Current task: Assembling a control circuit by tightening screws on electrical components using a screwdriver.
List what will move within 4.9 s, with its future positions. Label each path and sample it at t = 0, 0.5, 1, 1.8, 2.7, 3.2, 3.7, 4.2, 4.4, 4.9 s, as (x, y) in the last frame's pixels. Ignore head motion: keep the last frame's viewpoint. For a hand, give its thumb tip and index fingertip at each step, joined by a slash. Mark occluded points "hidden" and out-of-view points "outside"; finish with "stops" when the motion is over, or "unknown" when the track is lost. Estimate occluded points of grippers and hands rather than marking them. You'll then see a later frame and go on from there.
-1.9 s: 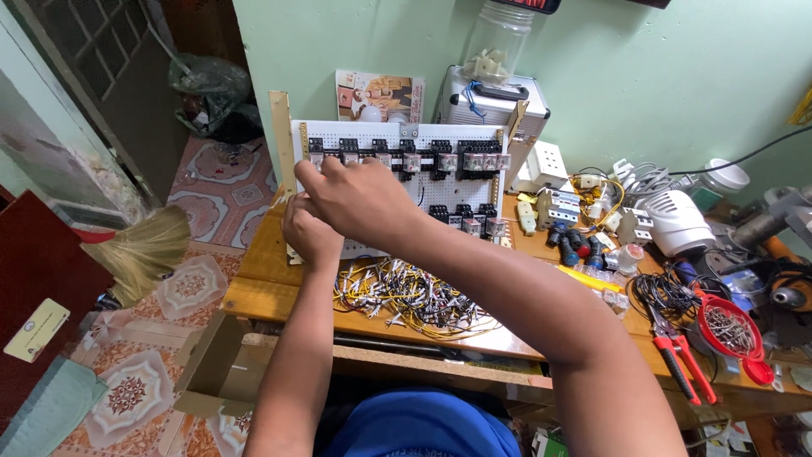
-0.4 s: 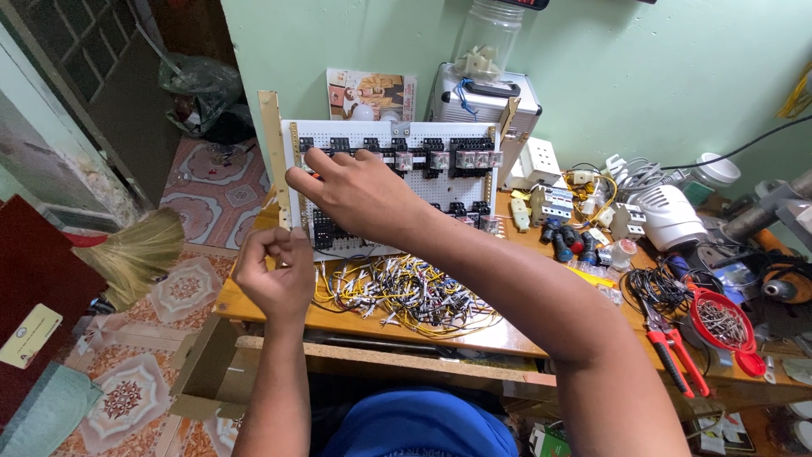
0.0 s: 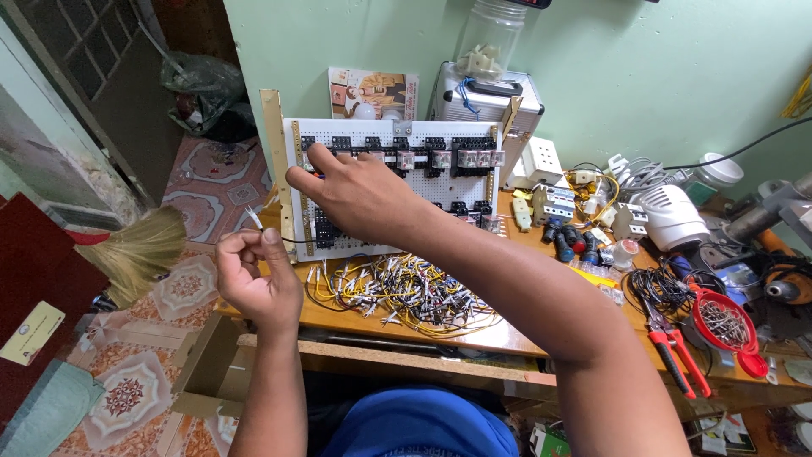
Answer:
orange and blue screwdriver handle: hidden hidden hidden (319, 167) (317, 170) (314, 181) (307, 182) (299, 183) (291, 193) (304, 183)
black wire with white ferrules: (282, 239) (349, 264) (362, 256) hidden hidden hidden hidden hidden hidden hidden
left hand: (263, 232)/(259, 240) (328, 251)/(330, 251) (387, 266)/(380, 276) (310, 190)/(294, 181) (309, 193)/(306, 192) (310, 197)/(307, 200) (308, 197)/(306, 200) (311, 194)/(308, 196) (311, 192)/(309, 197) (313, 225)/(315, 230)
right hand: (327, 187)/(300, 175) (329, 186)/(304, 180) (325, 184)/(307, 179) (313, 187)/(310, 169) (318, 184)/(306, 175) (307, 187)/(311, 173) (311, 191)/(305, 180) (288, 200)/(285, 189) (285, 203)/(274, 198) (308, 195)/(294, 188)

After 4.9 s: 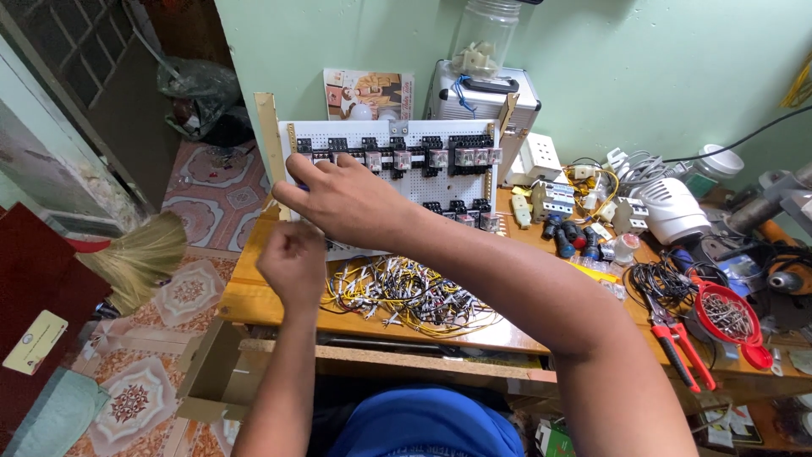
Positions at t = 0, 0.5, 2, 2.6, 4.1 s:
yellow wire with white ferrules: hidden hidden (344, 312) (338, 322) (309, 285)
left hand: (311, 227)/(314, 232) (368, 272)/(365, 283) (359, 317)/(360, 303) (347, 332)/(347, 328) (326, 280)/(331, 274)
right hand: (305, 197)/(291, 191) (303, 197)/(291, 195) (320, 191)/(294, 192) (318, 197)/(292, 193) (313, 182)/(292, 185)

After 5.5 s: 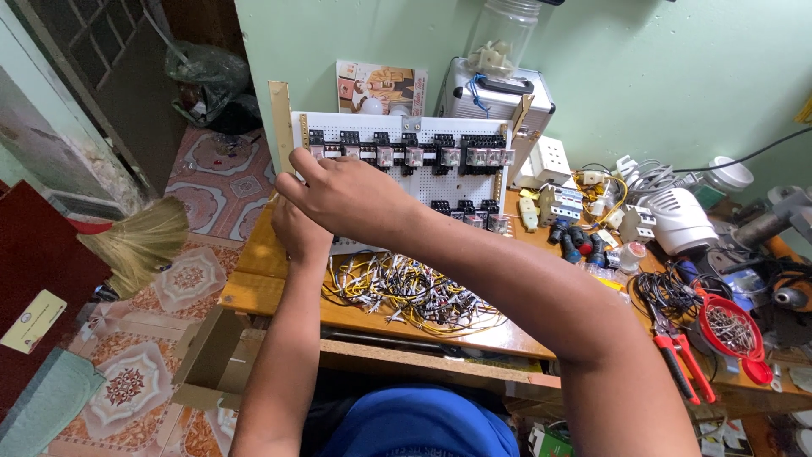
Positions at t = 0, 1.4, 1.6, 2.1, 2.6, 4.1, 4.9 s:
orange and blue screwdriver handle: (299, 178) hidden hidden hidden hidden (321, 178) (320, 176)
left hand: (328, 193)/(321, 200) (324, 197)/(321, 202) (323, 198)/(321, 200) (320, 197)/(318, 197) (319, 201)/(320, 204) (320, 257)/(306, 257) (316, 181)/(300, 187)
right hand: (304, 184)/(294, 180) (321, 190)/(322, 179) (324, 188)/(323, 182) (298, 218)/(303, 198) (306, 208)/(301, 196) (314, 194)/(300, 183) (324, 187)/(304, 176)

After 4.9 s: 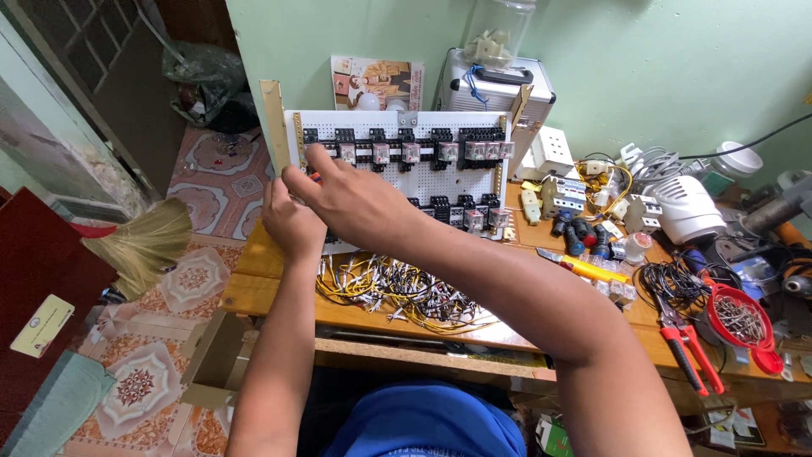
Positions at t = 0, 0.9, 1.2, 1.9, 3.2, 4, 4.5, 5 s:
orange and blue screwdriver handle: (313, 176) hidden hidden (309, 179) (298, 187) (305, 173) stops
left hand: (313, 180)/(296, 187) (307, 188)/(304, 198) (315, 187)/(308, 196) (313, 199)/(309, 197) (311, 203)/(307, 209) (321, 276)/(314, 286) stops
right hand: (318, 188)/(297, 177) (308, 198)/(293, 189) (291, 194)/(305, 180) (302, 188)/(305, 170) (299, 194)/(290, 196) (301, 191)/(290, 179) (300, 190)/(297, 180) (307, 189)/(288, 178)

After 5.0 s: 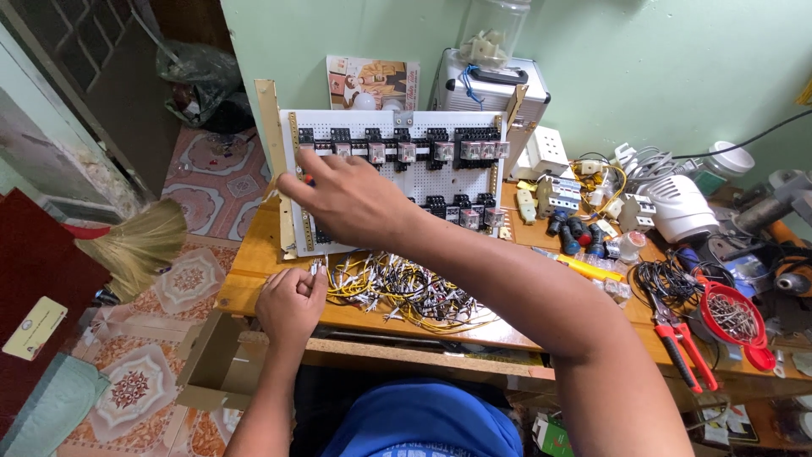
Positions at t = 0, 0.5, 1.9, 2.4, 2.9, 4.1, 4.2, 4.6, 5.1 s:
orange and blue screwdriver handle: (307, 179) hidden (530, 206) (524, 205) (532, 204) (527, 201) stops
right hand: (306, 191)/(287, 180) (299, 192)/(303, 183) (547, 181)/(535, 196) (534, 181)/(528, 195) (544, 182)/(539, 196) (542, 179)/(531, 191) stops

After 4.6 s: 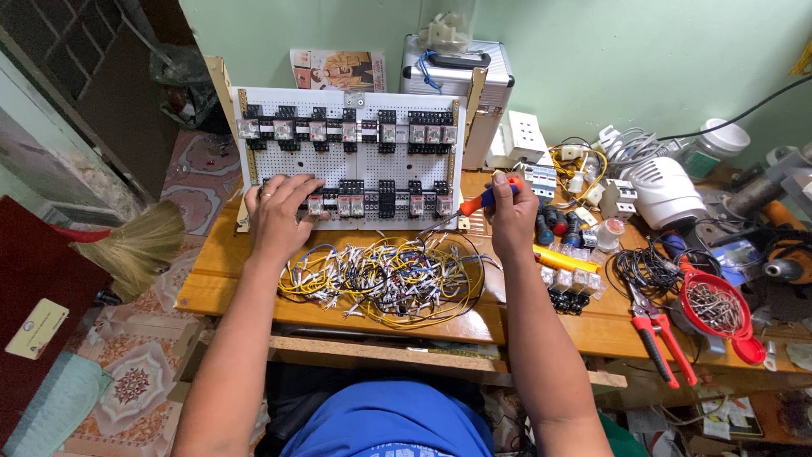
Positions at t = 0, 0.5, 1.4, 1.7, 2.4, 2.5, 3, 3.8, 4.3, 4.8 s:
orange and blue screwdriver handle: (488, 197) (485, 199) (429, 251) (396, 303) (476, 338) (454, 343) (429, 369) (423, 369) stops
metal screwdriver shaft: (438, 223) (435, 226) (384, 278) (359, 302) (314, 316) (351, 326) (378, 339) (360, 335) stops
left hand: (323, 213)/(321, 183) (328, 217)/(320, 183) (390, 249)/(392, 258) (358, 297)/(351, 307) (307, 314)/(305, 302) (345, 325)/(341, 313) (372, 332)/(365, 323) (349, 331)/(342, 322) stops
right hand: (501, 174)/(490, 188) (499, 178)/(487, 189) (421, 254)/(422, 243) (393, 314)/(388, 291) (489, 340)/(484, 323) (464, 348)/(448, 329) (443, 369)/(418, 354) (437, 369)/(410, 356) stops

